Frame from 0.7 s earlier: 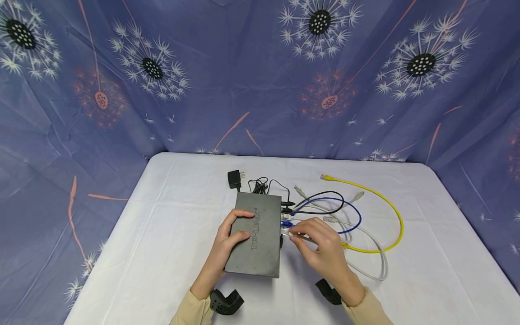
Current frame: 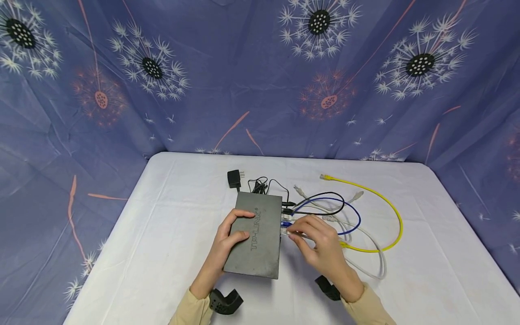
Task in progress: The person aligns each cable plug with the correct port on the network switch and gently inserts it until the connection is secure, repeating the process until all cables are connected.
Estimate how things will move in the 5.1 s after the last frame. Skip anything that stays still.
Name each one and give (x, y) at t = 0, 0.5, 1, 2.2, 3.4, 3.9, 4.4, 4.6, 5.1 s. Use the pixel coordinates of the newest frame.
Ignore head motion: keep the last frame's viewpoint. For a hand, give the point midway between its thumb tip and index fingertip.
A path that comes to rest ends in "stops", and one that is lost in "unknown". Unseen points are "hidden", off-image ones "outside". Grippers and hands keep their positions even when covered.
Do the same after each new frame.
white ethernet cable: (383, 266) (380, 267) (380, 269) (378, 270) (378, 270) (364, 282) stops
right hand: (293, 233) (291, 233) (290, 231) (289, 228) (290, 229) (307, 227) (331, 227) (340, 226) (354, 228)

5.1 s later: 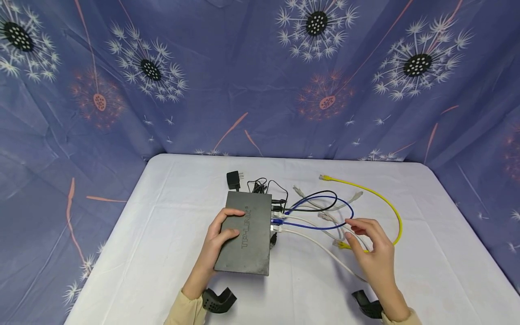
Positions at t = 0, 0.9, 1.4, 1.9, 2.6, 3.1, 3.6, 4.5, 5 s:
yellow ethernet cable: (396, 211) (396, 211) (396, 211) (396, 211) (396, 211) (398, 213) (396, 213) (392, 214) (387, 215)
right hand: (353, 228) (360, 237) (357, 241) (356, 244) (354, 248) (354, 250) (357, 250) (358, 246) (365, 239)

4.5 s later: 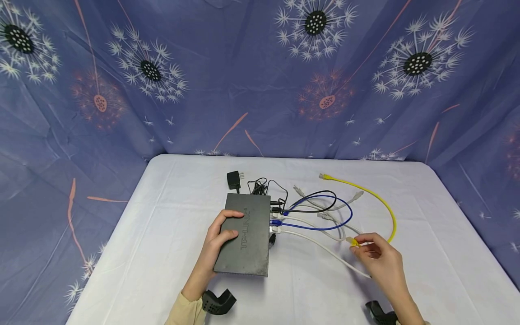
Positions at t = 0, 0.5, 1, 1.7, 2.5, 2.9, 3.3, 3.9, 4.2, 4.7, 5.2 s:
yellow ethernet cable: (392, 213) (386, 215) (378, 215) (365, 243) (364, 212) (365, 213) (365, 239) (365, 245) (364, 247) stops
right hand: (359, 246) (365, 238) (371, 227) (370, 222) (346, 227) (337, 232) (314, 242) (300, 246) (299, 245) (297, 242) (293, 242)

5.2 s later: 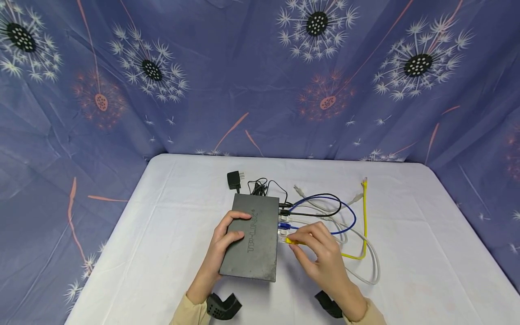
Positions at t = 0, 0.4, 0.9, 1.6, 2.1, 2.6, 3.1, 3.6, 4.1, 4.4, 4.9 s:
right hand: (294, 242) (292, 242) (291, 242) (294, 240) (293, 240) (292, 241) (294, 241) (309, 234) (328, 220) (340, 216) (351, 212)

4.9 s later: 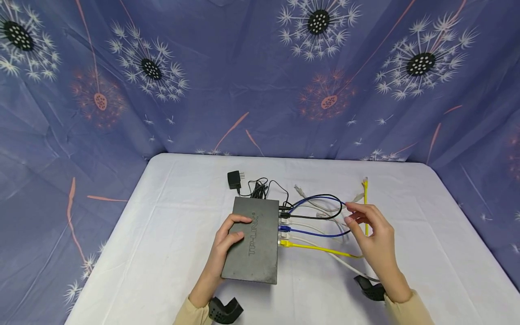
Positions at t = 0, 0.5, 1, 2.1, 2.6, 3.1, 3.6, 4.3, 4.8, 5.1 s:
right hand: (353, 213) (362, 210) (364, 209) (363, 205) (363, 203) (360, 201) (359, 200) (358, 200) (362, 201) (364, 204)

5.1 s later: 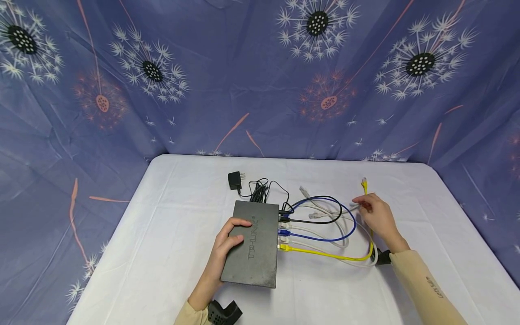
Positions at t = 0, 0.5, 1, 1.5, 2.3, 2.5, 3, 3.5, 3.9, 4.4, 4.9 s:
gray ethernet cable: (335, 214) (339, 215) (342, 213) (348, 209) (360, 209) (364, 215) (365, 219) (361, 226) (359, 232) (347, 241) (330, 237)
right hand: (364, 204) (366, 208) (366, 206) (374, 198) (382, 183) (382, 182) (376, 186) (367, 192) (362, 196) (336, 214) (313, 235)

